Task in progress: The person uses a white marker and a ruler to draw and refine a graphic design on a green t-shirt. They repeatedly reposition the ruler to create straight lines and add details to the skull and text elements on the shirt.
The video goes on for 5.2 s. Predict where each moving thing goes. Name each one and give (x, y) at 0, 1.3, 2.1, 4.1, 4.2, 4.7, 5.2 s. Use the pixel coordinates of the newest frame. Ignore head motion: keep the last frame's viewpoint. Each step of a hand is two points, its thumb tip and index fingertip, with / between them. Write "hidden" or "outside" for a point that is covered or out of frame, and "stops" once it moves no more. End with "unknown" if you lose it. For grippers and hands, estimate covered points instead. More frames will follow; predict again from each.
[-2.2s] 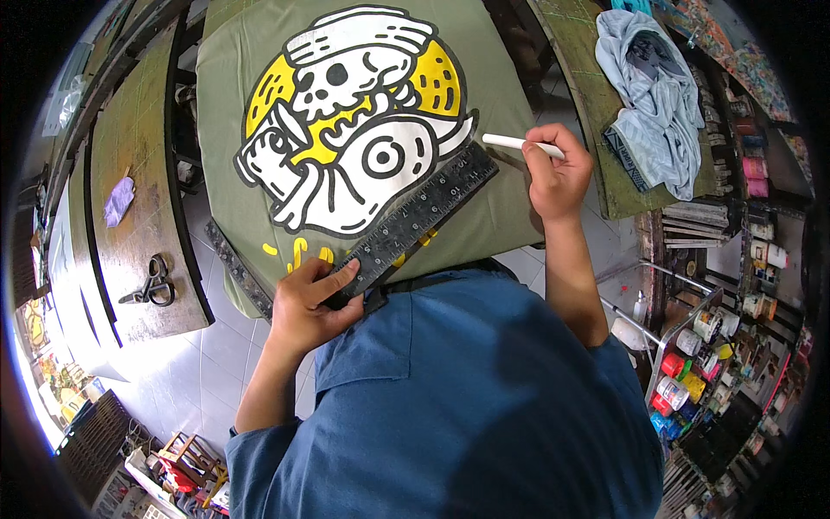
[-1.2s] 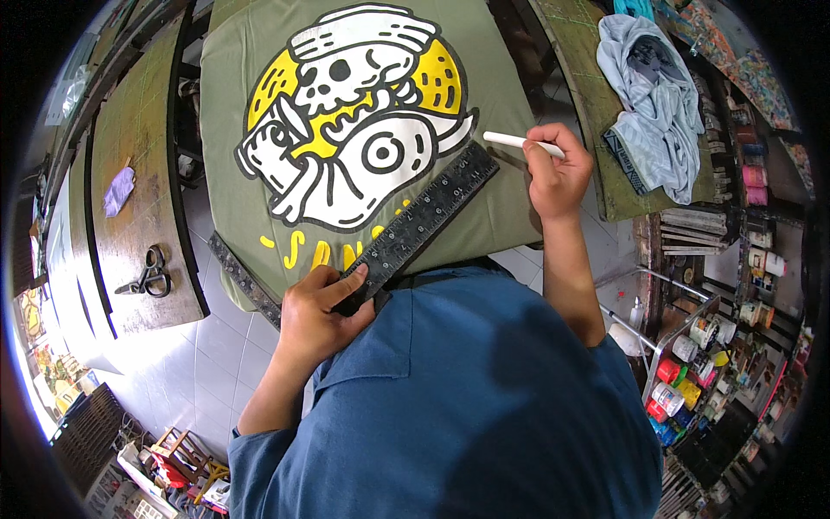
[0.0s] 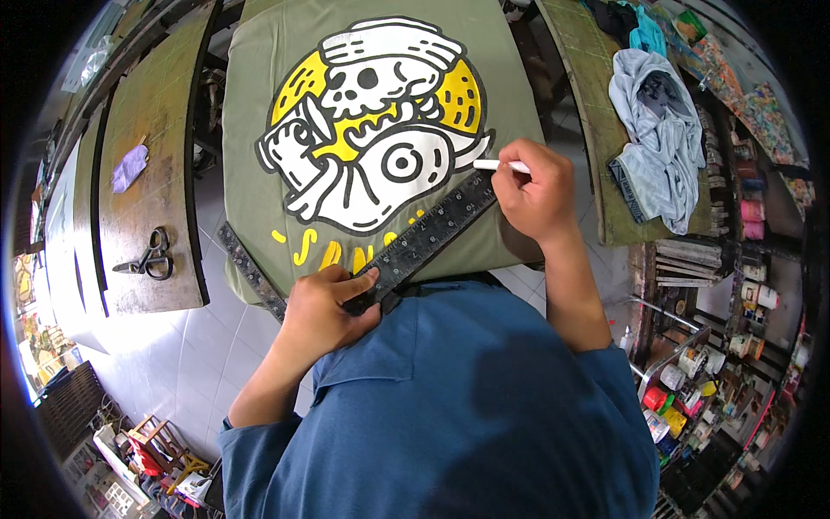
black L-shaped metal ruler: (381, 269) (345, 241) (337, 222) (344, 236) (343, 237) (348, 230) (337, 235)
white marker: (503, 165) (538, 166) stops
left hand: (373, 310)/(375, 275) (327, 275)/(317, 234) (319, 245)/(315, 207) (332, 265)/(321, 225) (333, 263)/(323, 224) (346, 250)/(338, 217) (442, 217)/(444, 191)
right hand: (505, 164)/(509, 163) (543, 168)/(542, 166) (541, 169)/(541, 167) (541, 170)/(540, 168) (541, 169)/(540, 167) (541, 164)/(541, 163) (545, 163)/(545, 158)

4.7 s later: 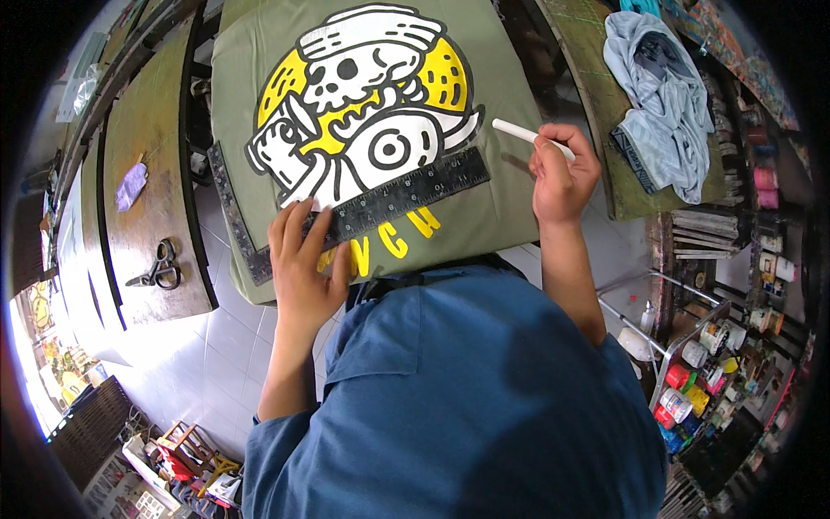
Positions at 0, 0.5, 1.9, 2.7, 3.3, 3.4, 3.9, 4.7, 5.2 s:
white marker: (533, 136) (536, 136) (494, 151) (515, 140) (523, 137) (523, 136) (494, 151) (485, 152) (484, 155)
left hand: (343, 243)/(331, 211) (439, 202)/(437, 174) (444, 201)/(439, 181) (441, 202)/(438, 180) (433, 205)/(433, 177) (433, 206)/(433, 176) (428, 207)/(429, 180) stops
right hand: (538, 138)/(538, 136) (543, 136)/(542, 131) (498, 148)/(501, 152) (522, 139)/(523, 138) (528, 140)/(528, 137) (527, 139)/(529, 136) (497, 151)/(501, 149) (489, 154)/(491, 150) (488, 156)/(492, 152)

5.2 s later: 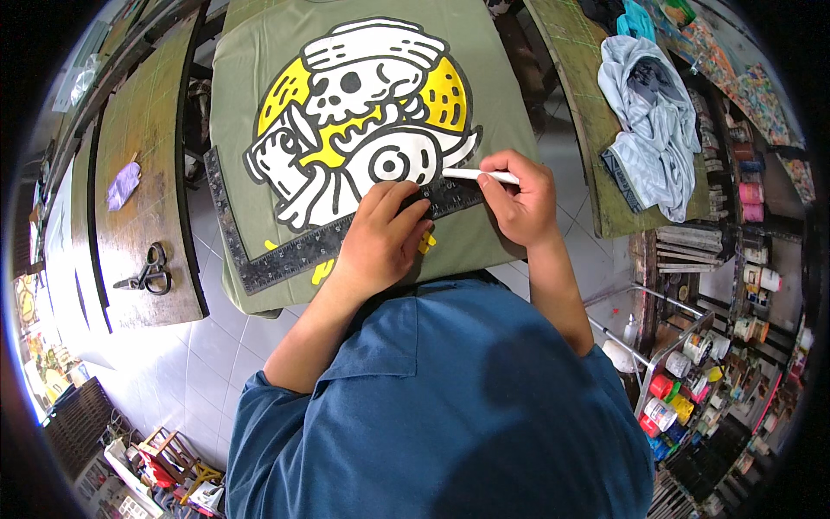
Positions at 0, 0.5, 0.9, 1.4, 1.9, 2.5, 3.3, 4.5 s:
black L-shaped metal ruler: (326, 240) (324, 241) (325, 242) (325, 240) (327, 243) (327, 249) (323, 259) (324, 267)
white marker: (480, 174) (479, 175) (482, 171) (480, 171) (504, 157) (517, 151) (519, 151) (500, 161)
left hand: (423, 227)/(427, 203) (424, 226)/(426, 202) (424, 225)/(426, 203) (424, 226)/(426, 202) (427, 223)/(421, 193) (427, 231)/(422, 193) (432, 251)/(430, 213) (437, 267)/(435, 224)
right hand: (483, 175)/(487, 171) (483, 174)/(487, 172) (485, 174)/(488, 172) (483, 174)/(487, 172) (505, 157)/(506, 157) (519, 150)/(518, 151) (521, 152)/(520, 150) (502, 162)/(503, 161)

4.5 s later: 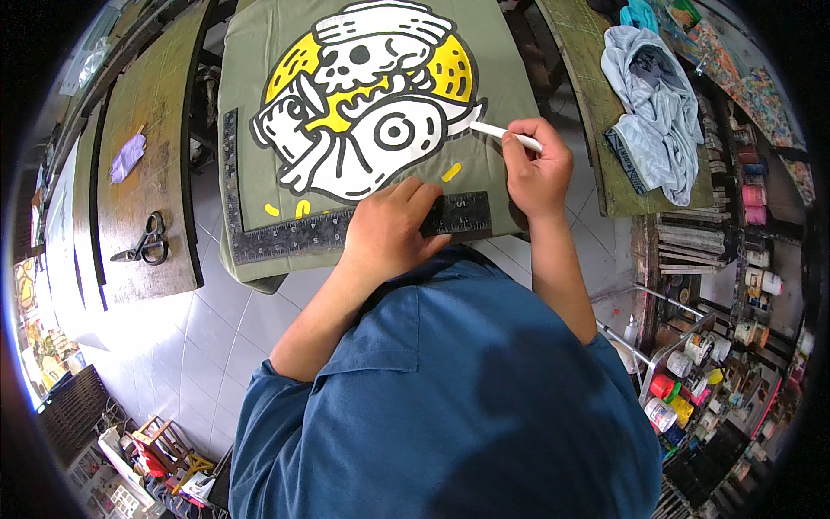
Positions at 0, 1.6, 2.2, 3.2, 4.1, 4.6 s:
black L-shaped metal ruler: (324, 232) (326, 231) hidden (326, 230) (164, 347) (216, 410)
white marker: (506, 134) (498, 141) (487, 142) (507, 133) (537, 124) (568, 288)
right hand: (508, 134)/(508, 133) (499, 140)/(503, 140) (488, 145)/(493, 143) (511, 133)/(514, 133) (542, 125)/(541, 125) (580, 299)/(579, 295)

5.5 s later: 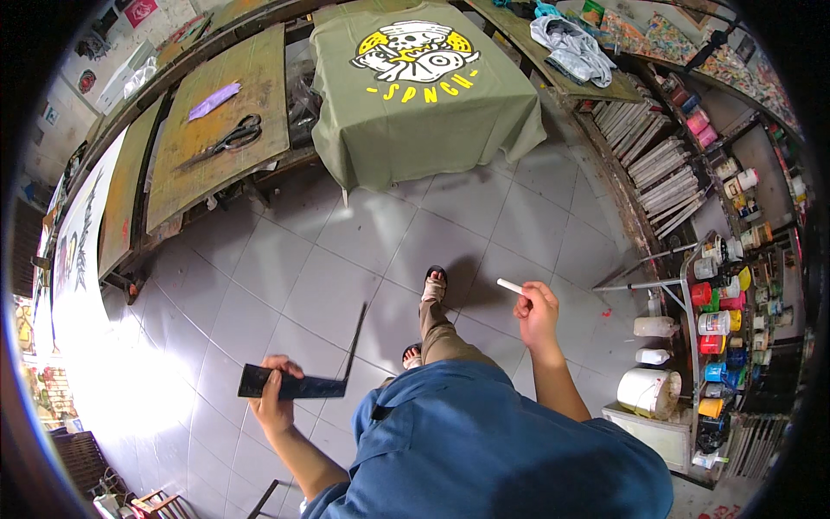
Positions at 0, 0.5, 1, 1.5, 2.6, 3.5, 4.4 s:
black L-shaped metal ruler: (309, 387) (344, 264) (408, 94) (254, 134) (221, 121) (211, 124) (235, 83)
white marker: (514, 288) (526, 245) (527, 162) (583, 162) (562, 164) (564, 175) (511, 68)
left hand: (276, 371)/(283, 356) (321, 274)/(322, 269) (335, 137)/(350, 141) (130, 166)/(146, 154) (176, 154)/(167, 159) (166, 151)/(167, 162) (219, 123)/(212, 130)
right hand: (527, 287)/(524, 287) (537, 246)/(535, 245) (538, 164)/(536, 164) (590, 165)/(588, 173) (573, 168)/(569, 171) (573, 178)/(570, 178) (520, 66)/(517, 65)

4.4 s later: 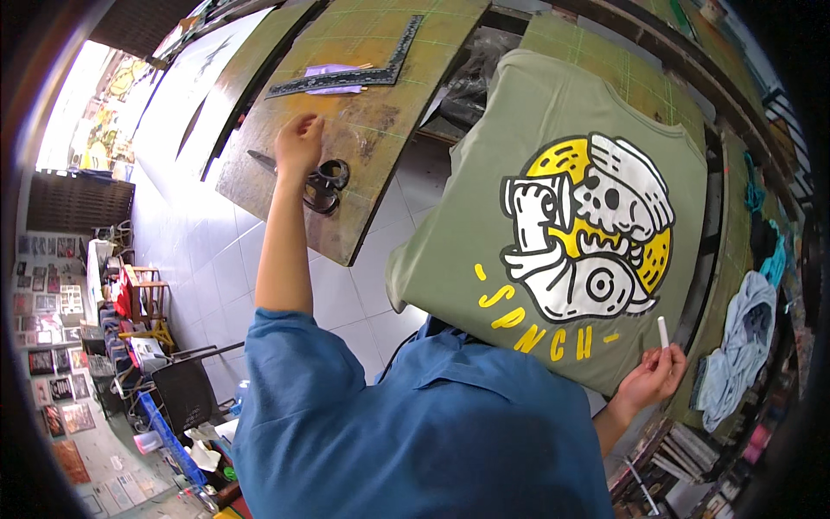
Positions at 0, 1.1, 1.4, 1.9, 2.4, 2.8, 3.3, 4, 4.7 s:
white marker: (664, 337) (651, 352) (656, 348) (659, 346) (659, 347) (659, 347) (660, 345) (658, 344) (632, 250)
small flat wooden stick: (362, 67) (450, 79) (479, 85) (607, 238) (581, 222) (596, 262) (597, 247) stops
left hand: (320, 120)/(314, 116) (326, 28)/(329, 30) (462, 42)/(473, 38) (601, 212)/(604, 199) (573, 223)/(575, 212) (558, 254)/(575, 257) (554, 248)/(579, 248) (547, 259)/(580, 249) (555, 256)/(583, 245)
right hand: (671, 348)/(672, 343) (655, 354)/(658, 349) (658, 351)/(661, 347) (660, 353)/(664, 347) (660, 354)/(664, 348) (659, 354)/(665, 348) (661, 353)/(666, 346) (661, 350)/(665, 343) (636, 250)/(634, 248)

